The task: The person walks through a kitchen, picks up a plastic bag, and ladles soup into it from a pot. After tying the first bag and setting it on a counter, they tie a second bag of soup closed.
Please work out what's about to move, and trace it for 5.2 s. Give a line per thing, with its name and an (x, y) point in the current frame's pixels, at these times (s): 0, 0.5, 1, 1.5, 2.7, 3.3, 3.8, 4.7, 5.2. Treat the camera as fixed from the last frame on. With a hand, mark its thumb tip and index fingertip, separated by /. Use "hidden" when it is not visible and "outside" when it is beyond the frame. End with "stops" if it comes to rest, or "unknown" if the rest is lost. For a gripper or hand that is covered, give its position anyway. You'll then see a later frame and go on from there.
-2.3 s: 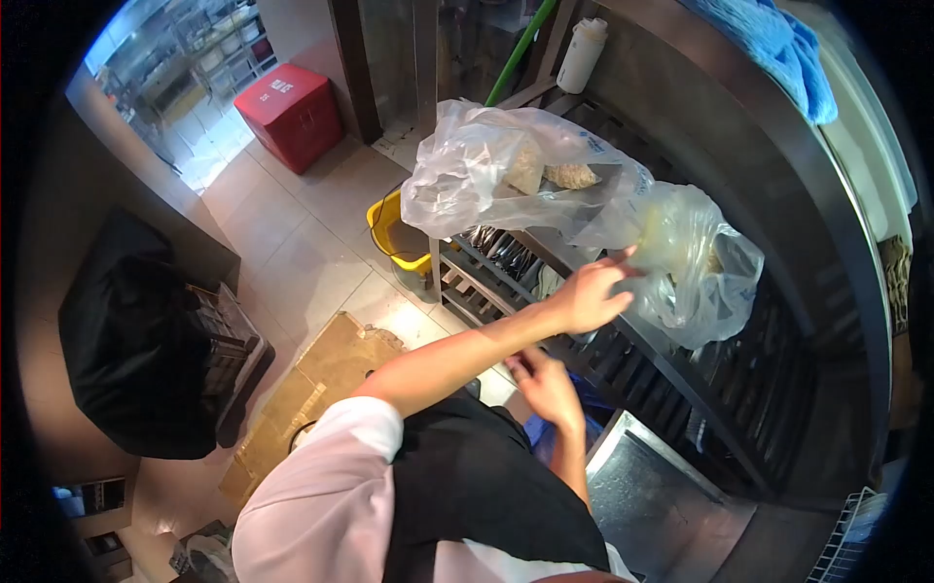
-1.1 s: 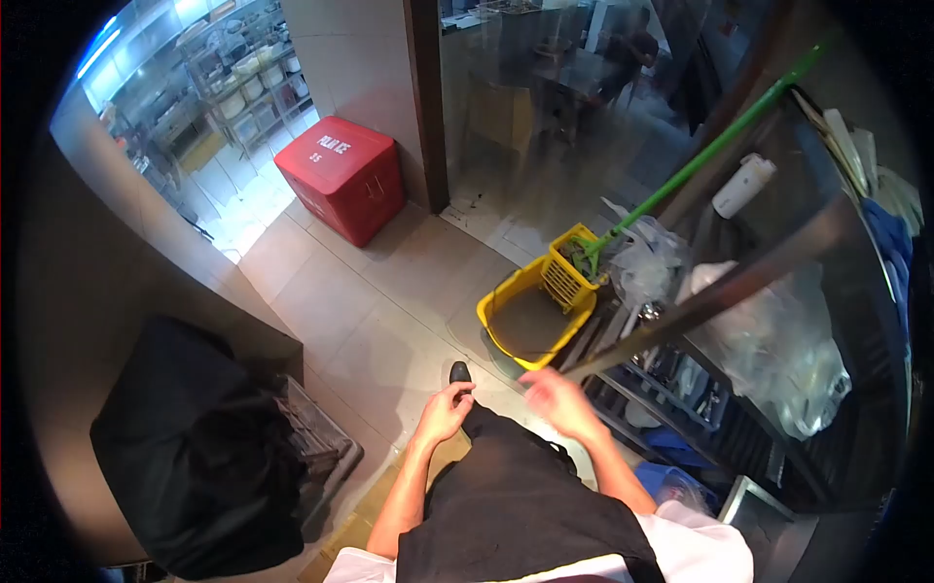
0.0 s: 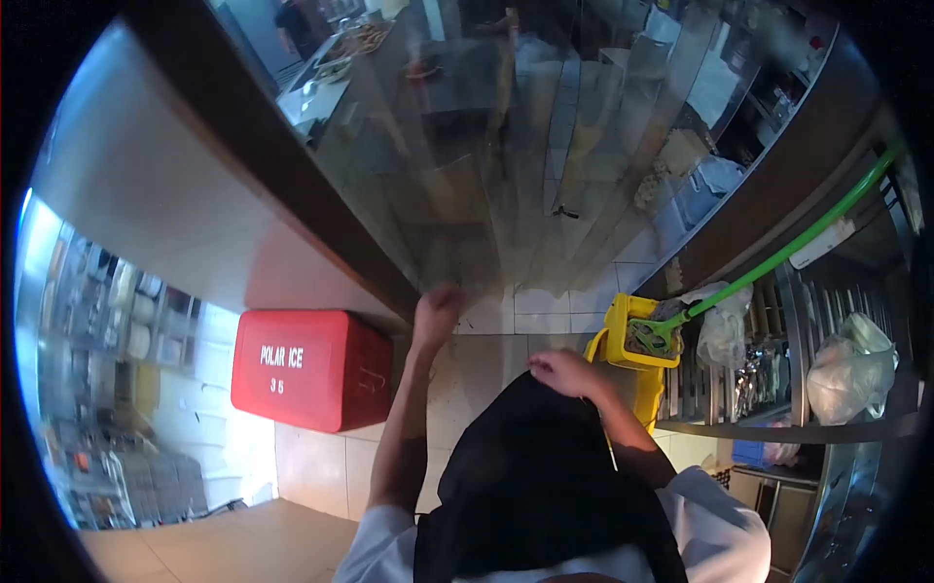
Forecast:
clear plastic strip curtain: (518, 160) (537, 113) (520, 12) outside stops
left hand: (459, 301)/(464, 299) (490, 58)/(466, 39) (399, 21)/(378, 19) (540, 43)/(542, 46) (562, 127)/(563, 126) (547, 118)/(549, 118) (554, 89)/(553, 94) (554, 18)/(555, 19) (624, 106)/(625, 109)
right hand: (535, 373)/(530, 363) (611, 107)/(624, 98) (677, 86)/(690, 84) (648, 143)/(648, 150) (530, 89)/(533, 91) (579, 62)/(580, 65) (615, 78)/(615, 80) (618, 52)/(618, 55) (560, 37)/(561, 40)

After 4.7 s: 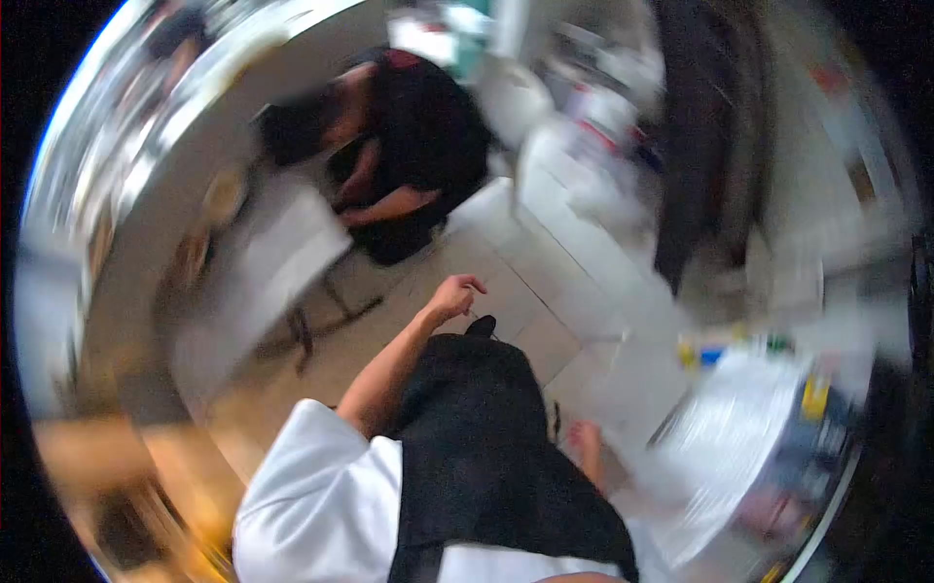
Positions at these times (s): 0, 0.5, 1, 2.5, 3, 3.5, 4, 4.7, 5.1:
clear plastic strip curtain: hidden hidden hidden (83, 301) (83, 301) (81, 316) (94, 414) hidden hidden
left hand: (468, 296)/(479, 291) (340, 522)/(346, 521) (216, 545)/(215, 540) (120, 478)/(120, 476) (72, 414)/(72, 411) (49, 350)/(50, 349) (58, 350)/(60, 353) (51, 377)/(52, 376) (58, 389)/(58, 389)
right hand: (579, 419)/(574, 420) (472, 320)/(473, 323) (223, 463)/(228, 459) (153, 438)/(157, 436) (67, 380)/(69, 382) (52, 337)/(50, 330) (79, 293)/(81, 292) (62, 333)/(63, 333) (67, 347)/(69, 346)

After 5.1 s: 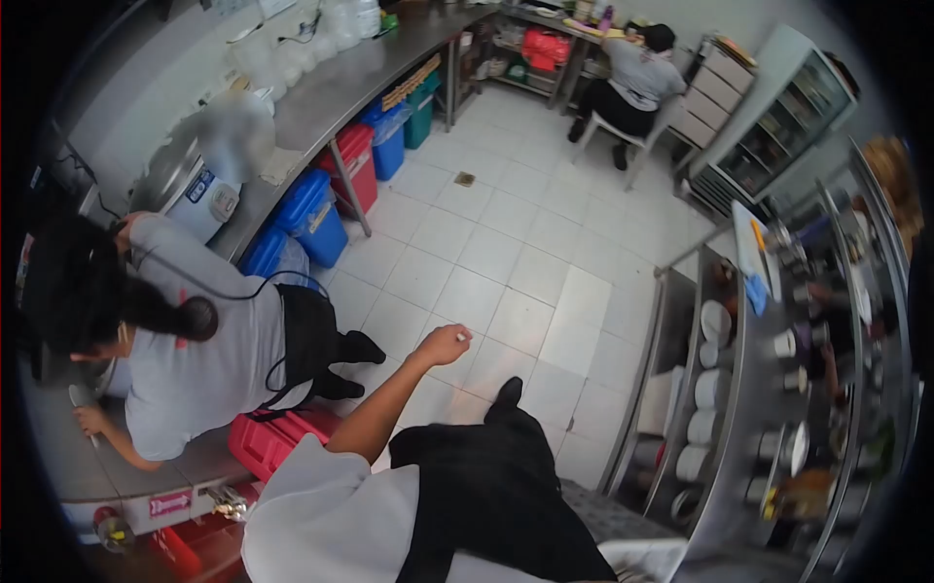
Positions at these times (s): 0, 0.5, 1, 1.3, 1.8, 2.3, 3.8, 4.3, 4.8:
clear plastic bag: hidden hidden hidden hidden hidden hidden (435, 55) (443, 83) (480, 120)
left hand: (464, 344)/(469, 339) (410, 239)/(418, 234) (505, 42)/(506, 41) (489, 41)/(490, 37) outside outside (454, 54)/(452, 56) (461, 79)/(457, 87) (485, 126)/(482, 126)
right hand: (535, 477)/(533, 476) (633, 204)/(629, 207) (566, 193)/(566, 202) (550, 165)/(550, 170) (503, 27)/(502, 30) (446, 10)/(445, 13) outside (388, 9)/(384, 12) (479, 93)/(486, 98)

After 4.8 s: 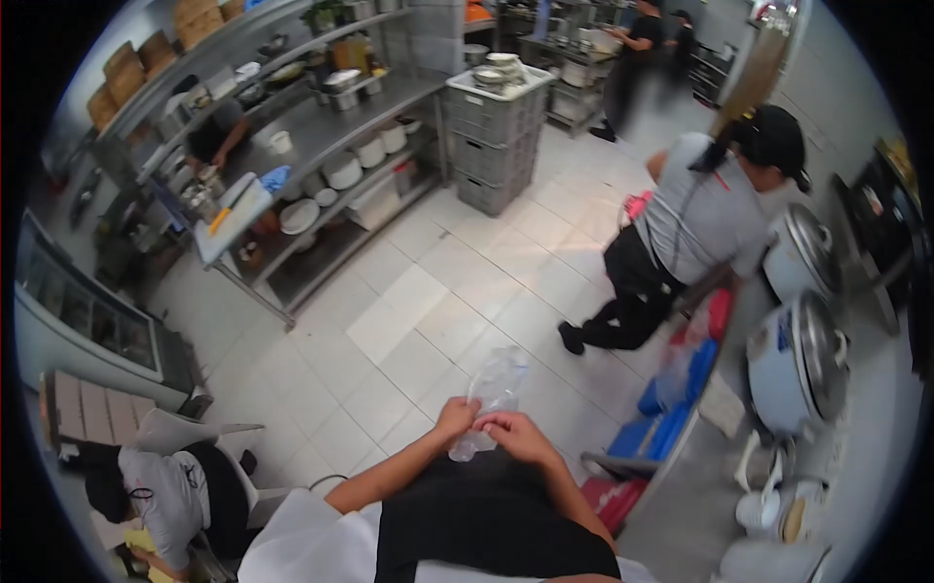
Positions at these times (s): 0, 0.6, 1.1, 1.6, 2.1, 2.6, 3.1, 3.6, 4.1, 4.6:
clear plastic bag: (493, 394) (446, 243) (542, 170) (601, 102) (654, 114) (676, 115) (684, 98) (691, 92) (693, 70) (704, 71)
left hand: (480, 403)/(478, 416) (447, 248)/(442, 258) (525, 150)/(518, 155) (581, 99)/(585, 106) (645, 101)/(642, 100) (671, 100)/(669, 102) (680, 86)/(681, 90) (688, 86)/(687, 86) (690, 65)/(690, 66) (704, 65)/(704, 66)
right hand: (486, 431)/(475, 426) (439, 232)/(436, 234) (545, 174)/(551, 179) (612, 96)/(628, 95) (663, 121)/(668, 126) (675, 122)/(674, 123) (684, 103)/(681, 105) (695, 95)/(692, 95) (693, 72)/(691, 72) (703, 74)/(703, 76)

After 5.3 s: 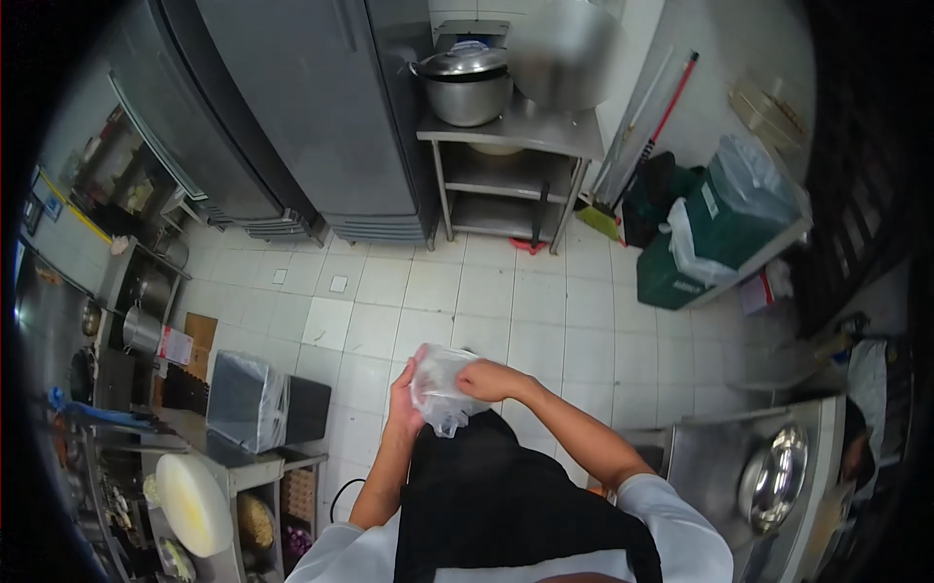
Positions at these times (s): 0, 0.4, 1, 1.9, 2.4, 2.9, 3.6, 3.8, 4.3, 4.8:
clear plastic bag: (445, 388) (450, 204) (462, 158) (430, 99) (429, 86) (433, 77) (429, 73) (429, 66) (441, 85) (446, 114)
steel pot lid: (463, 61) (463, 61) (467, 63) (592, 105) (561, 120) (556, 119) (554, 110) stops
steel ladle with wooden handle: hidden hidden (504, 84) (504, 84) (504, 84) (504, 84) (504, 84) (504, 84) (496, 67) (501, 51)
left hand: (414, 358)/(434, 348) (424, 194)/(434, 187) (445, 158)/(438, 154) (416, 93)/(417, 93) (411, 80)/(409, 79) (408, 71)/(406, 73) (404, 83)/(398, 82) (409, 75)/(401, 74) (424, 81)/(422, 82) (424, 111)/(423, 117)
right hand: (466, 395)/(466, 392) (498, 111)/(495, 112) (466, 44)/(462, 43) (606, 88)/(605, 85) (567, 109)/(571, 104) (562, 108)/(565, 102) (443, 48)/(435, 68) (449, 42)/(441, 64) (511, 54)/(510, 48) (503, 20)/(502, 30)

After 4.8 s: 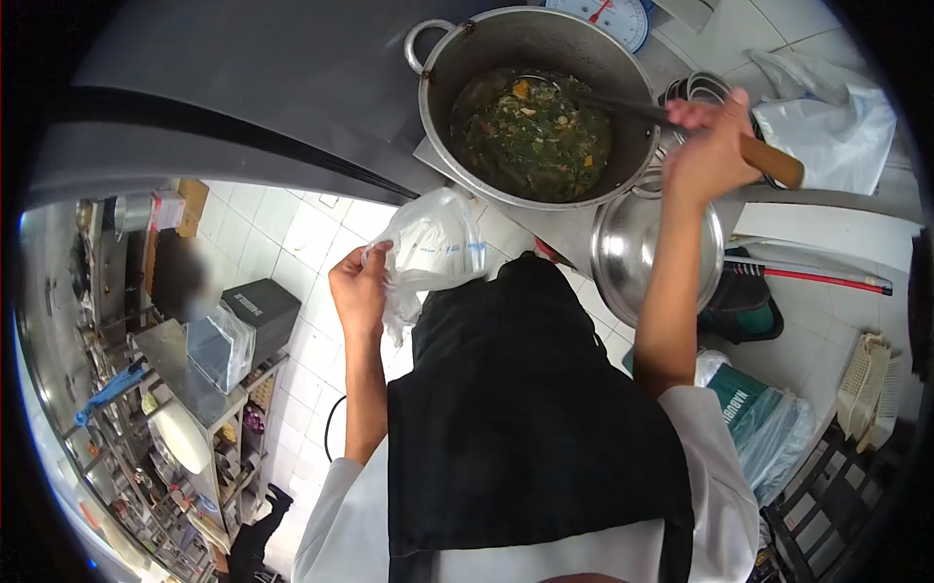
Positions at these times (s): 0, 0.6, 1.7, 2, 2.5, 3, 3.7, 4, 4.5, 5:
clear plastic bag: (429, 251) (473, 257) (404, 141) (446, 118) (456, 112) (475, 101) (365, 241) (379, 262) (386, 262) (421, 265)
steel ladle with wooden handle: (657, 117) (632, 105) (706, 127) (738, 120) (735, 108) (738, 102) (680, 113) (654, 95) (629, 115) (614, 154)
left hand: (381, 244)/(384, 240) (435, 225)/(438, 213) (358, 134)/(363, 131) (445, 62)/(442, 73) (422, 52)/(436, 54) (468, 19)/(480, 20) (278, 251)/(298, 221) (304, 267)/(323, 242) (314, 264)/(335, 241) (357, 264)/(379, 243)
right hand: (725, 86)/(698, 108) (698, 66)/(669, 102) (850, 185)/(814, 177) (879, 193)/(847, 186) (883, 175)/(854, 174) (883, 161)/(856, 164) (779, 109)/(747, 141) (741, 82)/(715, 121) (649, 96)/(635, 129) (651, 142)/(648, 175)

